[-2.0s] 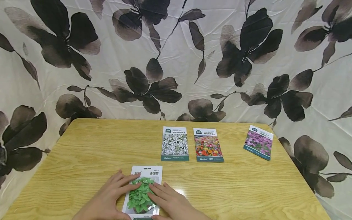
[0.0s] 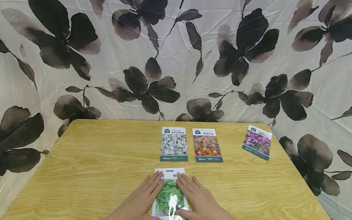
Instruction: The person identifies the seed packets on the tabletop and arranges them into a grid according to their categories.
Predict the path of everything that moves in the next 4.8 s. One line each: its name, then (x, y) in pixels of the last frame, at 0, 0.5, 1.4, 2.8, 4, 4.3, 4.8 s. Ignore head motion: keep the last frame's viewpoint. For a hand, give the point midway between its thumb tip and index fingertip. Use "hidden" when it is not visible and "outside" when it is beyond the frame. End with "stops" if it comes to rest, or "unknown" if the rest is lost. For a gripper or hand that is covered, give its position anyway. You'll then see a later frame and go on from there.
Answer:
left hand: (159, 196) (164, 193) (164, 194) (163, 194) (168, 189) (178, 184) (186, 185)
right hand: (171, 193) (175, 188) (175, 191) (176, 194) (183, 179) (197, 167) (227, 149)

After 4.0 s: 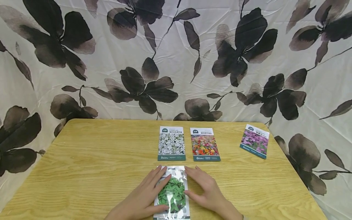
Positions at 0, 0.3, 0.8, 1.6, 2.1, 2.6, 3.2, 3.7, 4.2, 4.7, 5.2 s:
purple flower seed packet: (255, 141) (255, 141) (255, 141) (255, 141) (255, 140) (255, 140) (254, 143) (252, 148) (251, 154) (251, 159) (251, 163)
left hand: (166, 189) (176, 184) (183, 185) (171, 196) stops
right hand: (181, 179) (195, 167) (225, 150) (250, 136) (246, 133) (244, 135) (244, 138) (240, 143) (239, 149) (237, 155) (237, 159)

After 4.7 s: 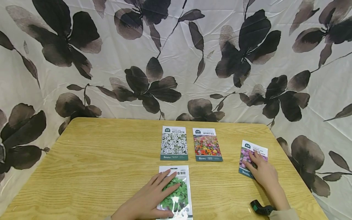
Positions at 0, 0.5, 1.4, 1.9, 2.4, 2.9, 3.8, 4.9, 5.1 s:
purple flower seed packet: (254, 160) (254, 164) (253, 169) (251, 171) (250, 174) (248, 178) (242, 184) (241, 192) (240, 193)
right hand: (240, 156) (239, 159) (238, 165) (237, 167) (235, 170) (232, 175) (225, 180) (225, 188) (224, 190)

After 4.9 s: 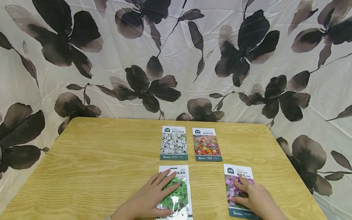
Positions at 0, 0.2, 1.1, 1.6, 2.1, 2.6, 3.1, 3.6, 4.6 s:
purple flower seed packet: (241, 191) (240, 193) (233, 196) (228, 196) (223, 195) (218, 195) (216, 193) stops
right hand: (224, 188) (224, 190) (217, 193) (211, 193) (206, 192) (202, 192) (200, 191) stops

